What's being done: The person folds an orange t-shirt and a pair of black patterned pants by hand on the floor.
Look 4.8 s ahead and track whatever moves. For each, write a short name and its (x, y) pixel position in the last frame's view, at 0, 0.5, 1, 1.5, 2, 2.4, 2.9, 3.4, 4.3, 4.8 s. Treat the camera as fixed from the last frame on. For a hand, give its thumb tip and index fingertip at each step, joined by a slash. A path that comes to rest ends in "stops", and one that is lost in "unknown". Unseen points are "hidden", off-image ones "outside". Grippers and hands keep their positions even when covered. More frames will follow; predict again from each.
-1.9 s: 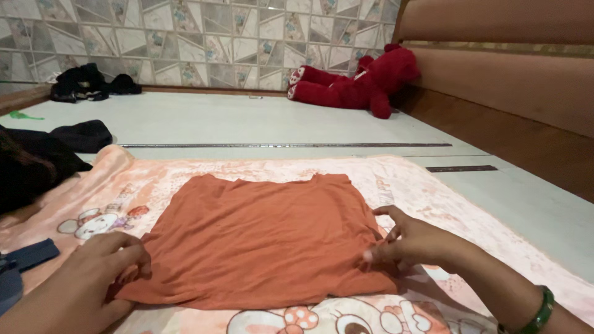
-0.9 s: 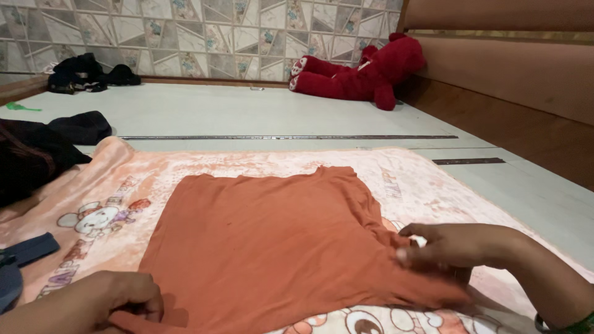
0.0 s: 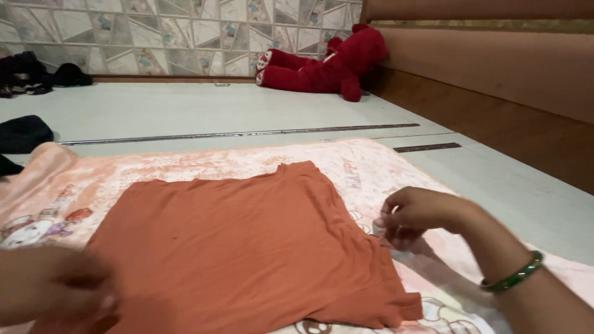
orange t-shirt: (237, 249) (234, 226) (228, 212) (248, 226) (241, 226) (245, 227) (263, 224) (264, 224) (248, 226) (256, 229)
left hand: (142, 299)/(132, 301) (309, 266)/(300, 213) (294, 230)/(287, 204) (167, 190)/(160, 180) (160, 179)/(150, 180) (150, 179)/(141, 180) (253, 207)/(245, 182) (252, 210)/(238, 179) stops
right hand: (380, 228)/(385, 230) (377, 240)/(386, 239) (386, 241)/(388, 239) (331, 179)/(345, 184) (325, 176)/(317, 167) (325, 175)/(319, 166) (333, 179)/(324, 167) (326, 169)/(330, 163) (269, 177)/(266, 159) (322, 188)/(330, 173)

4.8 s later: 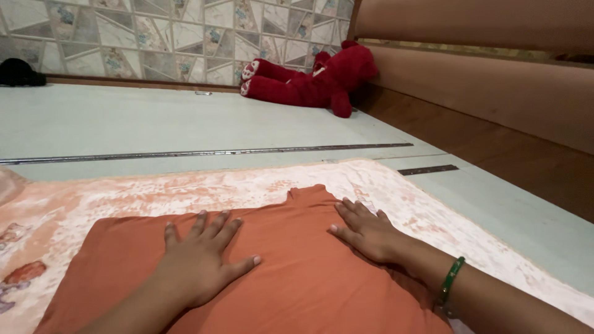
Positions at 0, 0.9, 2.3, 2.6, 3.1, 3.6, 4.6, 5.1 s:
orange t-shirt: (260, 278) (251, 278) (249, 286) (250, 286) (251, 287) (255, 283) (256, 279) (256, 284)
right hand: (335, 224)/(340, 204) (365, 224)/(364, 221) (362, 238)/(376, 244) (363, 237)/(369, 245) (369, 233)/(368, 239) (370, 217)/(383, 236) (351, 218)/(358, 192) (332, 241)/(336, 209)

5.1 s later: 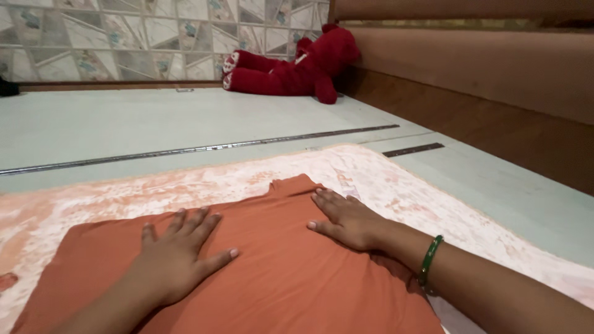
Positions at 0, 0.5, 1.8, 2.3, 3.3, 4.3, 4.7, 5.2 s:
orange t-shirt: (241, 274) (237, 269) (229, 283) (196, 325) (218, 311) (225, 307) (223, 309) (221, 321)
left hand: (231, 254)/(213, 214) (107, 229)/(89, 208) (66, 268)/(50, 237) outside outside outside outside outside
right hand: (312, 224)/(316, 193) (316, 224)/(319, 191) (314, 229)/(316, 199) outside outside/(330, 322) (361, 298)/(354, 243) (369, 312)/(367, 271) outside

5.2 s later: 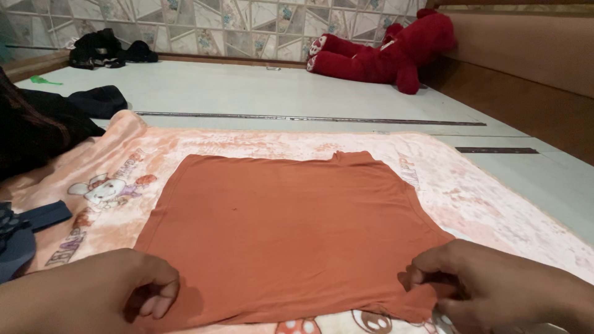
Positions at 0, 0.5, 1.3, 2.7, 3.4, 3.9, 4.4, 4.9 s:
orange t-shirt: (286, 232) (289, 228) (284, 211) (286, 195) (285, 198) (286, 195) (286, 198) (282, 199)
left hand: (148, 330)/(142, 315) (154, 278)/(145, 282) (174, 194)/(182, 182) (275, 244)/(285, 207) (275, 262)/(288, 218) (277, 264)/(285, 219) (223, 206)/(221, 199) (190, 193)/(188, 191)
right hand: (443, 307)/(417, 290) (410, 250)/(412, 259) (389, 183)/(388, 181) (424, 229)/(419, 208) (403, 201)/(419, 203) (405, 194)/(402, 194) (367, 192)/(360, 184) (351, 205)/(335, 186)

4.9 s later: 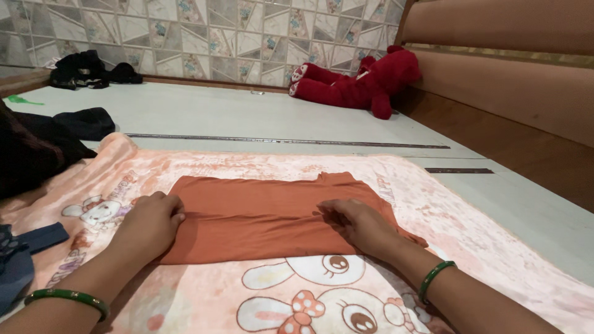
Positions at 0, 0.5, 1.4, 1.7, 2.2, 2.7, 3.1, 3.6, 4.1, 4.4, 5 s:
orange t-shirt: (271, 219) (271, 222) (273, 220) (273, 217) (272, 218) (273, 219) (269, 222) (274, 221) (275, 229) (284, 233) (278, 237)
left hand: (182, 214)/(179, 212) (214, 218)/(222, 207) (214, 224)/(217, 190) (250, 256)/(254, 223) (250, 257)/(255, 224) (254, 259)/(257, 226) (251, 260)/(254, 228) (251, 260)/(256, 227) (251, 260)/(255, 226) (242, 235)/(237, 222) (200, 200)/(199, 195)
right hand: (336, 224)/(322, 206) (332, 218)/(328, 203) (301, 266)/(292, 224) (293, 279)/(286, 232) (372, 246)/(372, 220) (355, 203)/(362, 202) (328, 187)/(321, 176) (338, 183)/(340, 177) (361, 240)/(347, 228) (374, 220)/(359, 215) (379, 214)/(365, 207)

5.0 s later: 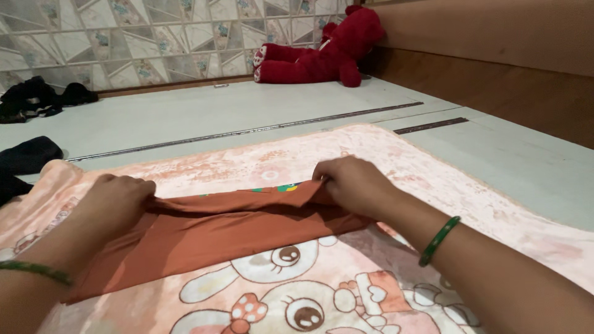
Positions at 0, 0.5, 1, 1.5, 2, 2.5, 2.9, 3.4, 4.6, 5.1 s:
left hand: (147, 206)/(145, 200) (120, 255)/(136, 241) (120, 248)/(125, 247) (238, 230)/(245, 200) (231, 238)/(236, 202) (244, 242)/(252, 205) stops
right hand: (333, 183)/(319, 178) (350, 214)/(340, 213) (326, 195)/(332, 201) (303, 213)/(306, 184) (316, 199)/(330, 173) (326, 240)/(309, 209) (315, 199)/(316, 200) (334, 183)/(333, 171) (298, 216)/(307, 183) (284, 231)/(286, 191)

